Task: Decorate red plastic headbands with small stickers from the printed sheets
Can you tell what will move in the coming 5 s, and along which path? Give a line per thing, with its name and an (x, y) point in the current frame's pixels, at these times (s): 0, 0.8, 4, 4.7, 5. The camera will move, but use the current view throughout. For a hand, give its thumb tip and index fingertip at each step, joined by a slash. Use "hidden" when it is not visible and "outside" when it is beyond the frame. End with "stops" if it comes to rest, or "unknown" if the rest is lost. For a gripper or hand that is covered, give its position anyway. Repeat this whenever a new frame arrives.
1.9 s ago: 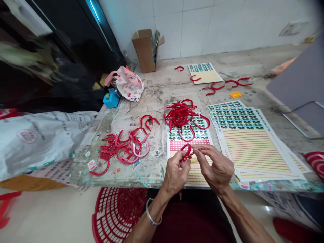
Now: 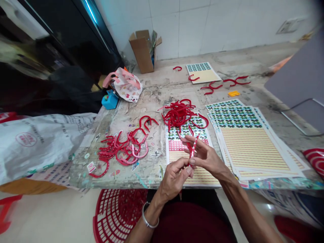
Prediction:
red plastic headband: hidden hidden (186, 128) (193, 130) (192, 128)
left hand: (192, 169)/(196, 169) (187, 170)/(192, 171) (161, 159)/(170, 158) (181, 145)/(186, 151) (180, 147)/(182, 149)
right hand: (189, 160)/(187, 136) (188, 162)/(187, 139) (187, 127)/(186, 129) (203, 151)/(201, 155) (200, 148)/(197, 150)

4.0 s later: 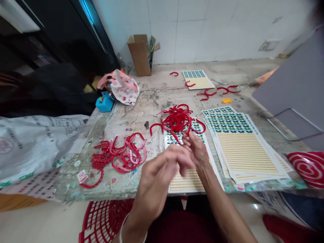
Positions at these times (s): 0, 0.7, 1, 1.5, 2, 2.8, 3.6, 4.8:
red plastic headband: (188, 134) (196, 136) (195, 135) (165, 142) (165, 141) (166, 140) (184, 140) (189, 141)
red dotted sticker strip: hidden hidden hidden hidden hidden hidden (194, 148) (212, 150)
small yellow craft knife: hidden hidden hidden (187, 166) (182, 160) (175, 151) (211, 140) (198, 166)
left hand: (171, 168)/(179, 167) (183, 151)/(189, 157) (183, 154)/(186, 155) (166, 156)/(168, 157) (168, 154)/(169, 153) (167, 154)/(169, 153) (181, 151)/(184, 152) (188, 153)/(190, 153)
right hand: (190, 133)/(188, 135) (206, 157)/(204, 161) (203, 154)/(199, 156) (189, 166)/(189, 167) (175, 152)/(176, 153) (172, 154)/(175, 153) (204, 143)/(206, 141) (206, 151)/(204, 150)

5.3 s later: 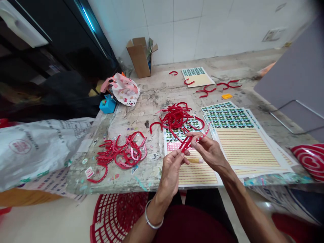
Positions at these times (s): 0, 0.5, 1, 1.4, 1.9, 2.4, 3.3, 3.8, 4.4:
red plastic headband: (186, 142) (185, 143) (184, 144) (184, 143) (183, 145) (187, 146) (188, 148) (190, 150) (192, 151)
red dotted sticker strip: (199, 138) (198, 139) (197, 140) (197, 140) (197, 141) (191, 145) (214, 159) (210, 140) (208, 141)
left hand: (185, 152)/(189, 155) (185, 153)/(189, 155) (185, 153)/(189, 155) (186, 153)/(190, 156) (185, 151)/(189, 157) (186, 152)/(190, 159) (194, 154)/(196, 161) (192, 156)/(195, 163) (192, 159)/(195, 166)
right hand: (193, 143)/(192, 144) (191, 145)/(190, 146) (191, 145)/(189, 145) (191, 144)/(190, 145) (191, 145)/(188, 146) (193, 145)/(189, 142) (194, 150)/(189, 146) (194, 149)/(190, 145) (195, 147)/(191, 145)

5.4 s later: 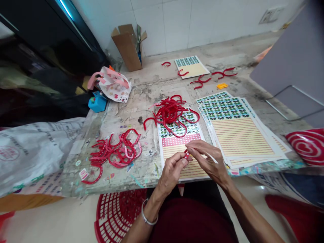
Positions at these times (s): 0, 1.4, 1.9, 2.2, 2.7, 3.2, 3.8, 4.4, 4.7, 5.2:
red plastic headband: (187, 154) (190, 153) (190, 149) (191, 147) (188, 150) (186, 155) (170, 149) (125, 133) hidden hidden
red plastic headband: (149, 119) (149, 119) (149, 119) (149, 119) (149, 119) (149, 119) (149, 119) (146, 117) (154, 122) (159, 130)
red dotted sticker strip: (200, 153) (197, 143) (195, 143) (194, 145) (189, 150) (186, 151) (174, 151) (131, 137) hidden hidden
left hand: (187, 159)/(193, 159) (191, 160)/(194, 161) (191, 160)/(191, 170) (191, 165)/(195, 171) (190, 164)/(194, 164) (186, 159)/(192, 169) (171, 157)/(177, 164) (132, 143)/(136, 141) (154, 139)/(156, 137) (158, 143)/(160, 145)
right hand: (191, 152)/(186, 148) (193, 149)/(186, 147) (189, 155)/(186, 142) (190, 157)/(188, 139) (187, 160)/(186, 141) (189, 156)/(186, 142) (177, 144)/(173, 140) (141, 125)/(144, 127) (161, 129)/(163, 135) (180, 145)/(178, 143)

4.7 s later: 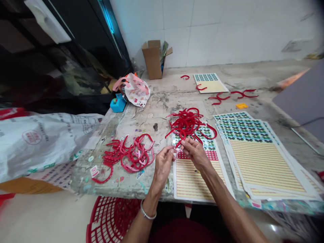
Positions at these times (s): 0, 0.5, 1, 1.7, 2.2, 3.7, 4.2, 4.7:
red plastic headband: (175, 132) (178, 141) (173, 141) (175, 140) (175, 139) (177, 141) (208, 139) (201, 136)
red dotted sticker strip: hidden hidden hidden hidden hidden (277, 128) (207, 158) (210, 153)
small yellow craft knife: hidden hidden (200, 173) hidden hidden hidden (226, 156) (206, 174)
left hand: (174, 150)/(175, 147) (178, 155)/(178, 157) (174, 157)/(175, 158) (175, 154)/(177, 155) (175, 154)/(177, 155) (177, 156)/(178, 156) (204, 154)/(207, 155) (202, 150)/(203, 150)
right hand: (183, 141)/(184, 147) (200, 160)/(196, 158) (202, 175)/(199, 173) (183, 154)/(182, 155) (180, 157)/(180, 158) (309, 119)/(302, 123) (215, 158)/(216, 157) (202, 177)/(204, 172)

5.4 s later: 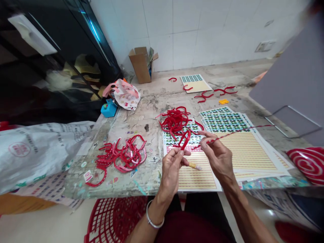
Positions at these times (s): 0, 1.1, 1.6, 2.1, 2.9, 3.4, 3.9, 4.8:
red plastic headband: (186, 138) (186, 145) (186, 146) (185, 147) (184, 148) (186, 150) (190, 150) (190, 153)
red dotted sticker strip: (222, 137) (199, 140) (200, 140) (208, 138) (188, 145) (194, 142) (203, 136) (199, 140)
left hand: (184, 152)/(186, 153) (188, 155)/(191, 157) (188, 153)/(191, 158) (188, 154)/(190, 160) (187, 155)/(189, 161) (188, 159)/(190, 165) (191, 158)/(194, 163) (191, 159)/(195, 163)
right hand: (203, 144)/(201, 145) (193, 146)/(192, 146) (192, 147)/(190, 146) (192, 148)/(190, 149) (189, 147)/(187, 144) (191, 145)/(188, 145) (194, 148)/(192, 149) (194, 149)/(193, 152)

